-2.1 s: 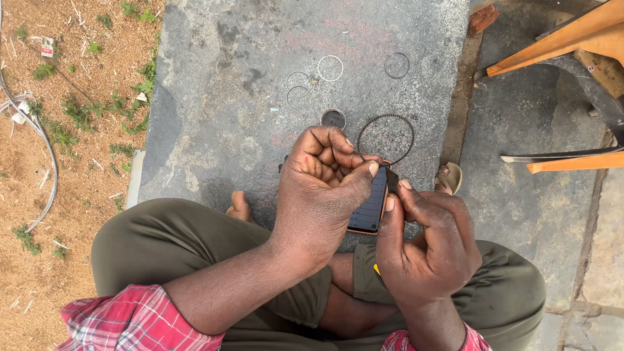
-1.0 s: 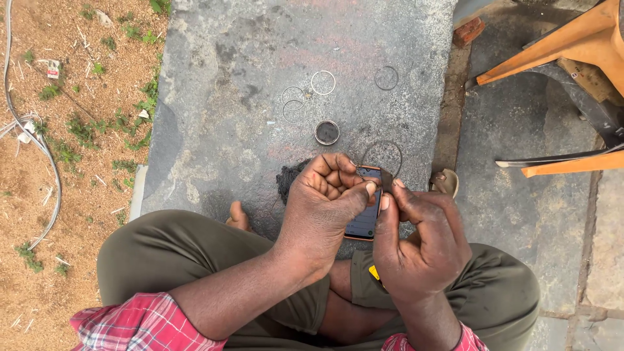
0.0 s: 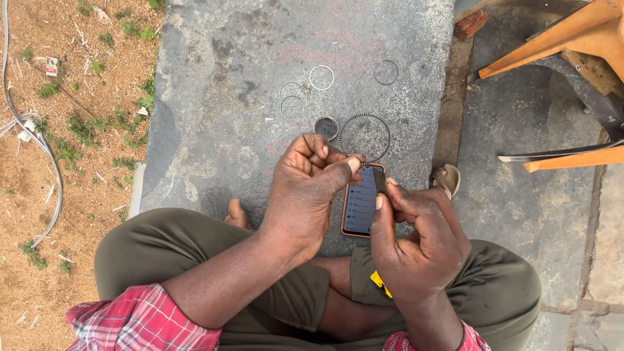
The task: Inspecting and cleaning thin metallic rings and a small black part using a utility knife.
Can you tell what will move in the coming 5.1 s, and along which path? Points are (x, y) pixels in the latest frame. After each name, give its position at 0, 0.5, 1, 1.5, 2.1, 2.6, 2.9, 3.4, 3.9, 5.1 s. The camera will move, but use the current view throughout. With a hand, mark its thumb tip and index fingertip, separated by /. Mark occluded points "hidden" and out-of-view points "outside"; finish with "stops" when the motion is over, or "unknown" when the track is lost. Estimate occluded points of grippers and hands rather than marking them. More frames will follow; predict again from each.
thin dark corrugated metal ring: (365, 139) (368, 141) (372, 149) (375, 150) (368, 139) (370, 145) (374, 146) (371, 143) (368, 142) (354, 121)
yellow utility knife: (381, 232) (381, 221) (380, 221) (379, 223) (382, 220) (377, 220) (376, 225) (376, 227) (373, 221) (415, 223)
left hand: (350, 166)/(328, 155) (356, 168)/(333, 160) (359, 176)/(337, 170) (359, 176)/(342, 168) (354, 168)/(331, 162) (356, 174)/(334, 168) (358, 174)/(337, 168) (354, 170)/(337, 164) (355, 171)/(333, 165) (344, 152)/(317, 148)
right hand: (383, 195)/(392, 190) (377, 193)/(386, 191) (381, 191)/(388, 186) (385, 191)/(392, 188) (377, 196)/(387, 195) (381, 193)/(390, 193) (382, 196)/(392, 195) (380, 192)/(388, 189) (381, 194)/(390, 189) (437, 178)/(455, 179)

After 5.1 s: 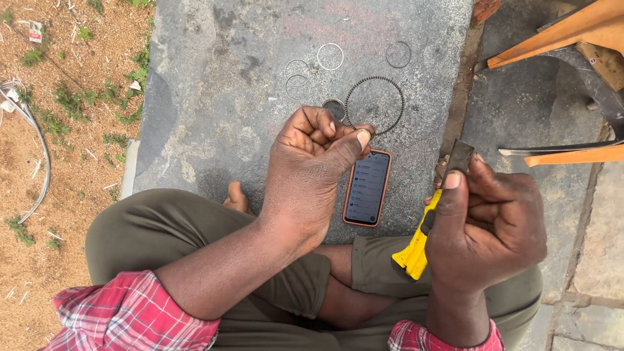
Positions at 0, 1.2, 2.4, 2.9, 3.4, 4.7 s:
thin dark corrugated metal ring: (374, 106) (394, 133) (386, 136) (399, 133) (397, 142) (390, 133)
yellow utility knife: (431, 216) (389, 211) (396, 214) (393, 213) (394, 212) (385, 219)
left hand: (361, 139)/(333, 134) (379, 165)/(357, 164) (372, 165)/(351, 158) (384, 165)/(371, 159) (384, 174)/(364, 165) (376, 165)/(358, 159)
right hand: (457, 170)/(476, 172) (399, 184)/(413, 187) (405, 183)/(419, 184) (404, 181)/(418, 180) (404, 182)/(418, 181) (394, 187)/(406, 184)

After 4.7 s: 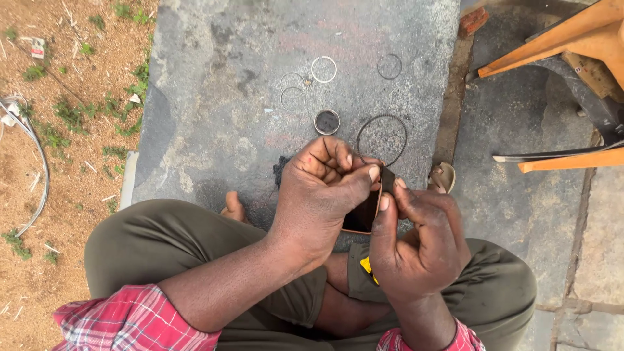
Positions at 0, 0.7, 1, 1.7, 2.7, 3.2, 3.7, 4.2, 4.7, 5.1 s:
thin dark corrugated metal ring: (382, 141) (381, 138) (387, 141) (385, 146) (381, 153) (378, 131) (384, 137) (380, 137) (380, 142) (363, 122)
yellow utility knife: (379, 225) (387, 222) (387, 219) (379, 229) (380, 224) (385, 222) (385, 220) (383, 221) (380, 235) (384, 240)
left hand: (369, 172)/(352, 167) (366, 169)/(344, 162) (371, 170)/(347, 166) (371, 172)/(353, 167) (369, 178)/(347, 176) (362, 164)/(336, 161) (366, 169)/(341, 166) (368, 169)/(343, 170) (368, 170)/(342, 172) (347, 155)/(319, 156)

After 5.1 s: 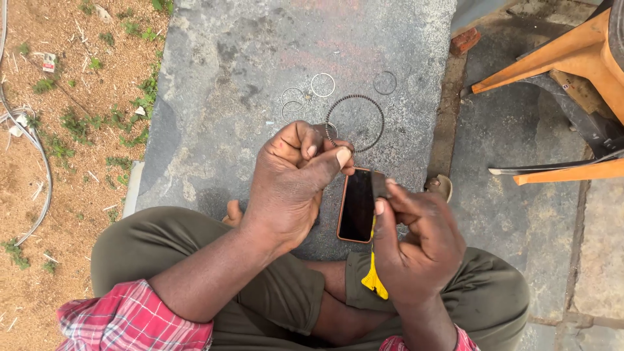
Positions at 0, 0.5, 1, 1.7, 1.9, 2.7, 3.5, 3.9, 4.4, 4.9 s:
thin dark corrugated metal ring: (355, 124) (401, 166) (397, 166) (375, 146) (376, 147) (380, 157) (383, 160) (374, 143) (377, 150) (384, 158)
yellow utility knife: (375, 239) (401, 229) (398, 235) (390, 224) (380, 222) (381, 222) (381, 231) (382, 227) (382, 223) (384, 232)
left hand: (340, 156)/(312, 157) (378, 190)/(354, 182) (378, 192)/(355, 182) (364, 173)/(338, 172) (365, 175)/(339, 172) (374, 188)/(347, 181) (376, 189)/(350, 187) (361, 172)/(335, 169) (371, 180)/(341, 176) (373, 191)/(336, 181)
right hand: (383, 200)/(392, 189) (416, 186)/(409, 182) (412, 186)/(406, 181) (398, 195)/(417, 192) (384, 201)/(402, 198) (388, 190)/(402, 185) (391, 193)/(406, 188) (387, 200)/(402, 201) (391, 195)/(405, 189) (395, 195)/(409, 190)

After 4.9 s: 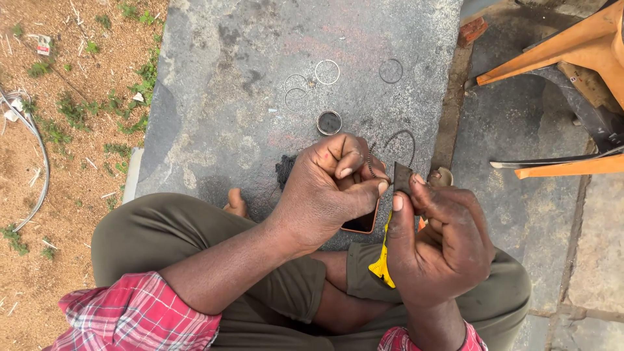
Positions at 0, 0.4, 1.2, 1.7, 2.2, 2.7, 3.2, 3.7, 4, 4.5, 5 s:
thin dark corrugated metal ring: (392, 156) (373, 128) (411, 170) (397, 163) (387, 145) (386, 148) (388, 152) (388, 157) (373, 139) (385, 151) (386, 154)
yellow utility knife: (390, 229) (381, 221) (410, 248) (405, 242) (398, 216) (402, 223) (402, 224) (400, 223) (398, 223) (401, 225) (403, 226)
left hand: (380, 188)/(344, 178) (356, 159)/(322, 151) (391, 202)/(359, 186) (386, 191)/(350, 180) (379, 175)/(341, 168) (377, 176)/(342, 173) (378, 178)/(341, 175) (380, 183)/(341, 180) (364, 165)/(326, 162) (375, 174)/(332, 171) (375, 177)/(335, 174)
right hand: (401, 193)/(416, 188) (380, 198)/(390, 185) (418, 191)/(413, 187) (407, 193)/(409, 182) (399, 192)/(418, 189) (393, 194)/(404, 196) (393, 195)/(405, 200) stops

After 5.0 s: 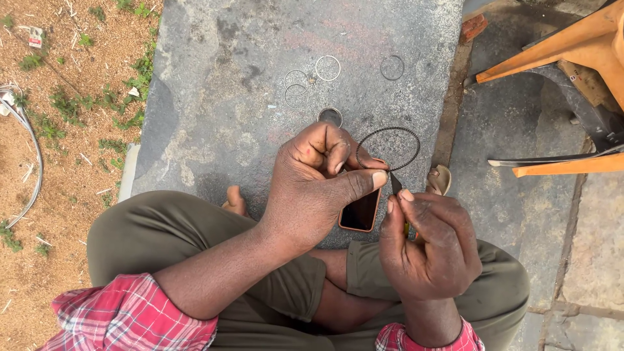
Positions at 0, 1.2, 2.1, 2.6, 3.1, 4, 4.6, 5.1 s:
thin dark corrugated metal ring: (388, 150) (393, 157) (389, 151) (378, 141) (388, 146) (381, 134) (385, 144) (382, 142)
yellow utility knife: (405, 224) (407, 223) (389, 217) (404, 219) (403, 223) (395, 219) (391, 217) (399, 223)
left hand: (377, 174)/(335, 171) (383, 180)/(341, 179) (380, 181)/(338, 178) (367, 168)/(323, 166) (377, 173)/(335, 172) (366, 163)/(327, 164) (374, 170)/(333, 168) (373, 170)/(334, 166)
right hand: (394, 195)/(406, 198) (400, 196)/(413, 199) (395, 198)/(408, 199) (394, 200)/(410, 200) (393, 196)/(405, 197) (378, 193)/(388, 189) (400, 198)/(421, 196) (433, 202)/(432, 196)

